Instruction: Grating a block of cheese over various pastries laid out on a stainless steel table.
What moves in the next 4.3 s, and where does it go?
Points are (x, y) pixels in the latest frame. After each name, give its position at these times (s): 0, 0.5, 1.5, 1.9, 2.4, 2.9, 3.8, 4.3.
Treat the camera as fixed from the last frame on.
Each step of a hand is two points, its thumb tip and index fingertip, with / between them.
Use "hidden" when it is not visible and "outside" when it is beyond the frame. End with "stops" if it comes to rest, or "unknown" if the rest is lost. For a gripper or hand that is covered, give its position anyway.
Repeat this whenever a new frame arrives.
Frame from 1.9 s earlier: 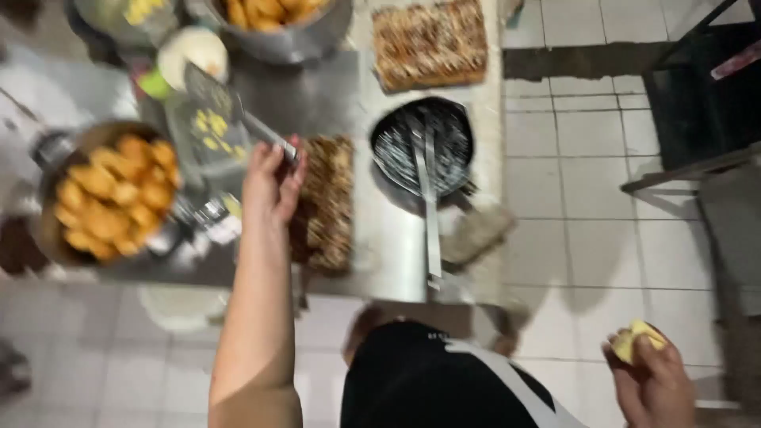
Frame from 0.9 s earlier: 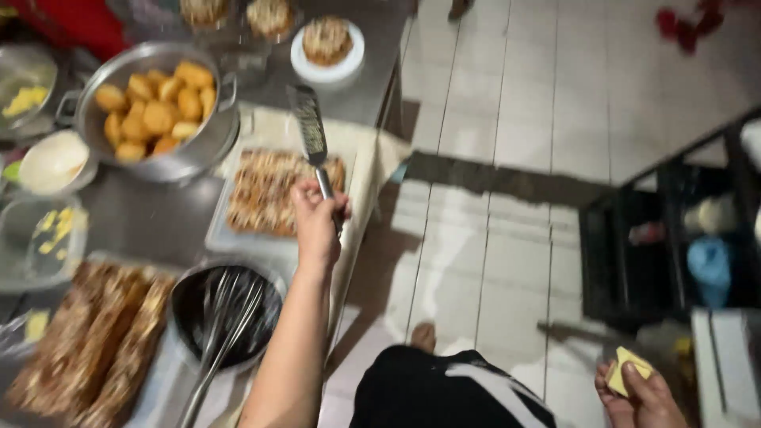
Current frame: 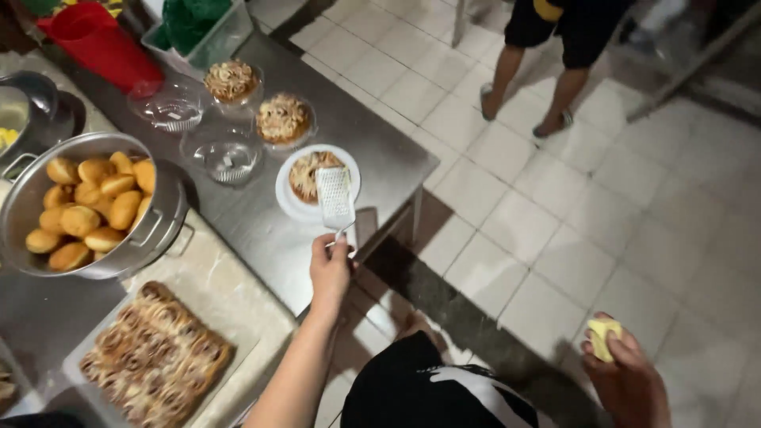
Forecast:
flat metal hand grater: (337, 207) (337, 119) (308, 103) (277, 102) (250, 65) (222, 47) (207, 40) (203, 45)
yellow block of cheese: (604, 336) (558, 127) outside (254, 34) (209, 43) (227, 23) (204, 17) (199, 25)
left hand: (342, 239)/(340, 240) (352, 136)/(354, 135) (332, 100)/(330, 109) (304, 96)/(302, 103) (270, 57)/(270, 66) (245, 43)/(245, 49) (229, 38)/(226, 47) (225, 42)/(222, 53)
right hand: (610, 335)/(600, 320) (560, 113)/(550, 117) outside (250, 37)/(239, 35) (212, 46)/(199, 48) (231, 31)/(216, 28) (205, 25)/(194, 24) (202, 32)/(186, 27)

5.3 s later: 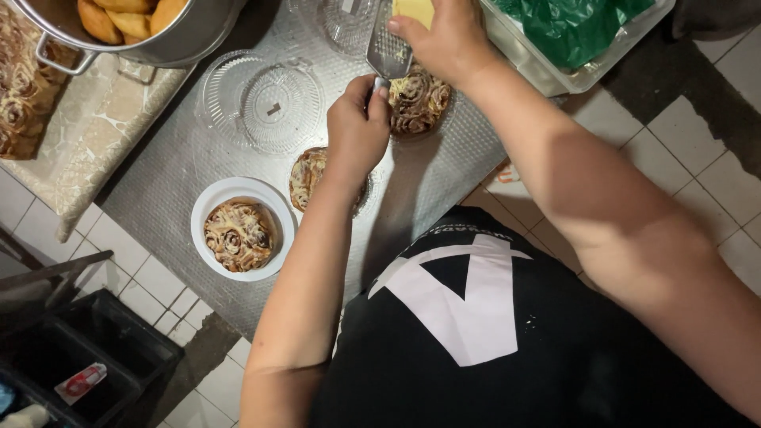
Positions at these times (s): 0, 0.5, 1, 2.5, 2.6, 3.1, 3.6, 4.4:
flat metal hand grater: (389, 50) (405, 50) (414, 53) (421, 85) (420, 90) (407, 99) (393, 102) (379, 98)
yellow block of cheese: hidden hidden hidden (438, 107) (440, 108) (430, 105) (416, 98) (406, 78)
left hand: (381, 91)/(383, 82) (395, 92)/(395, 80) (403, 93)/(405, 82) (408, 135)/(410, 127) (406, 138)/(409, 131) (399, 144)/(401, 135) (388, 143)/(391, 137) (376, 141)/(382, 138)

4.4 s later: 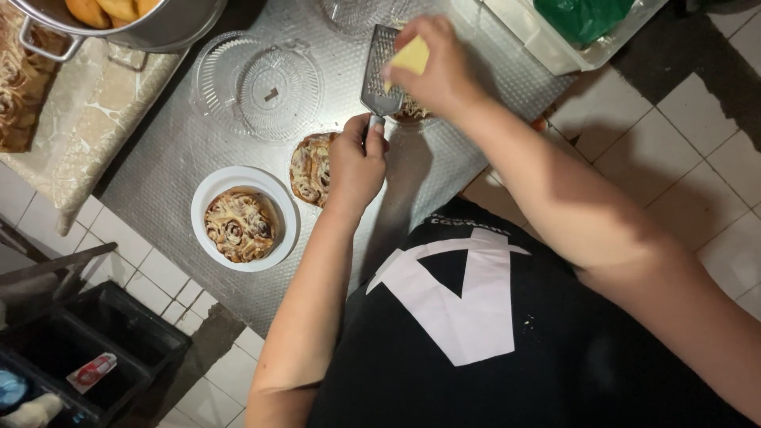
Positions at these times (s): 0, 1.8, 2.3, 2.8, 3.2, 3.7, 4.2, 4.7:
flat metal hand grater: (379, 81) (370, 70) (383, 33) (419, 30) (429, 46) (432, 65) (427, 73) (355, 128)
yellow block of cheese: (408, 58) (390, 42) (419, 15) outside (460, 7) (467, 34) (465, 43) (375, 136)
left hand: (377, 126)/(383, 123) (367, 114)/(372, 112) (374, 79)/(380, 76) (407, 74)/(408, 69) (417, 91)/(417, 82) (419, 109)/(423, 103) (418, 115)/(419, 108) (358, 177)/(360, 165)
right hand: (385, 71)/(401, 49) (370, 64)/(375, 14) unknown

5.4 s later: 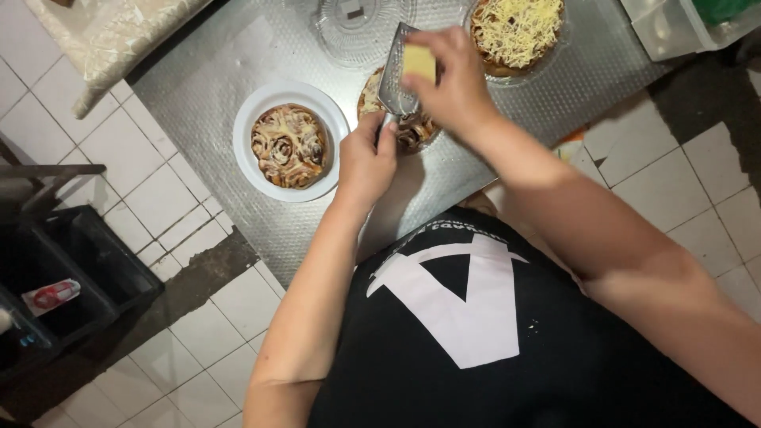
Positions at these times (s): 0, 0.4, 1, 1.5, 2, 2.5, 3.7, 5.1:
flat metal hand grater: (398, 81) (381, 75) (367, 76) (357, 79) (366, 67) (399, 66) (412, 107) (379, 119)
yellow block of cheese: (419, 64) (403, 61) (384, 42) (379, 55) (389, 68) (414, 88) (429, 131) (408, 99)
left hand: (390, 126)/(390, 115) (376, 118)/(375, 111) (360, 121)/(362, 111) (352, 122)/(356, 117) (362, 108)/(364, 100) (387, 115)/(389, 110) (398, 152)/(402, 143) (367, 161)/(372, 156)
right hand: (403, 74)/(406, 37) (391, 72)/(389, 34) (373, 57)/(390, 39) (368, 68)/(370, 37) (371, 79)/(377, 51) (395, 93)/(397, 65) (408, 134)/(414, 110) (390, 104)/(398, 90)

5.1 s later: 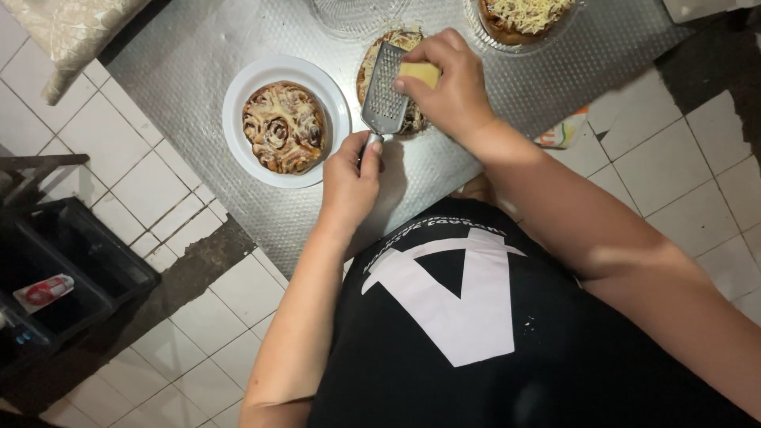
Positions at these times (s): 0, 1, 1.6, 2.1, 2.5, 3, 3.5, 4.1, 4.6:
flat metal hand grater: (386, 97) (361, 85) (364, 69) (380, 82) (375, 46) (393, 51) (423, 84) (348, 110) (266, 129)
yellow block of cheese: (419, 75) (387, 78) (377, 90) (398, 94) (393, 28) (422, 22) (472, 36) (374, 122) (295, 98)
left hand: (375, 145)/(379, 139) (357, 132)/(360, 131) (357, 120)/(361, 117) (373, 131)/(373, 124) (369, 91)/(368, 83) (383, 91)/(385, 90) (406, 128)/(408, 127) (341, 155)/(345, 147) (249, 166)/(262, 161)
right hand: (398, 80)/(408, 64) (369, 84)/(373, 67) (362, 87)/(361, 72) (379, 96)/(378, 84) (371, 39)/(377, 15) (398, 27)/(411, 12) (450, 39)/(459, 23) (356, 121)/(356, 113) (277, 99)/(290, 86)

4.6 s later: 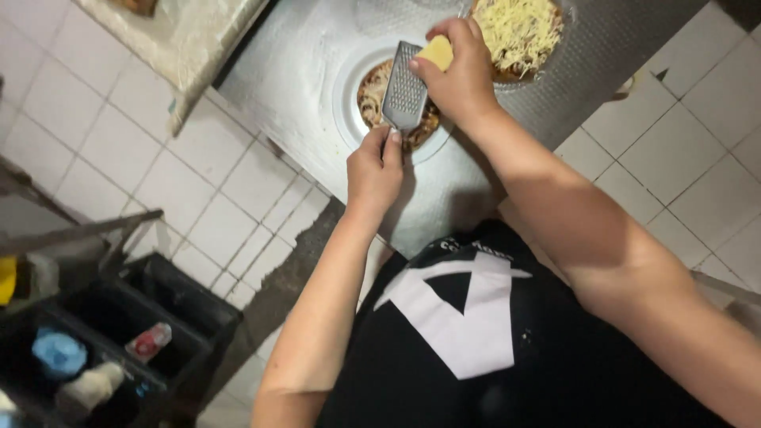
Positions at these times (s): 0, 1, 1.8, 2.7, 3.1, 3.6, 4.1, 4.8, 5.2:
flat metal hand grater: (405, 95) (399, 69) (365, 64) (358, 94) (365, 114) (377, 126) (395, 127) (408, 109) (416, 99)
yellow block of cheese: (435, 53) (426, 62) (388, 48) (368, 117) (375, 130) (392, 146) (414, 118) (422, 129) (429, 118)
left hand: (395, 134)/(397, 132) (386, 112)/(390, 112) (356, 109)/(362, 111) (352, 142)/(359, 149) (358, 161)/(364, 167) (367, 167)/(372, 167) (384, 167)/(390, 168) (396, 153)/(402, 153) (402, 143)/(407, 141)
right hand: (414, 62)/(433, 40) (404, 71)/(428, 51) (369, 65)/(384, 45) (360, 114)/(361, 92) (365, 126)/(367, 103) (378, 144)/(380, 129) (395, 121)/(405, 114) (410, 123)/(418, 113) (415, 110)/(423, 101)

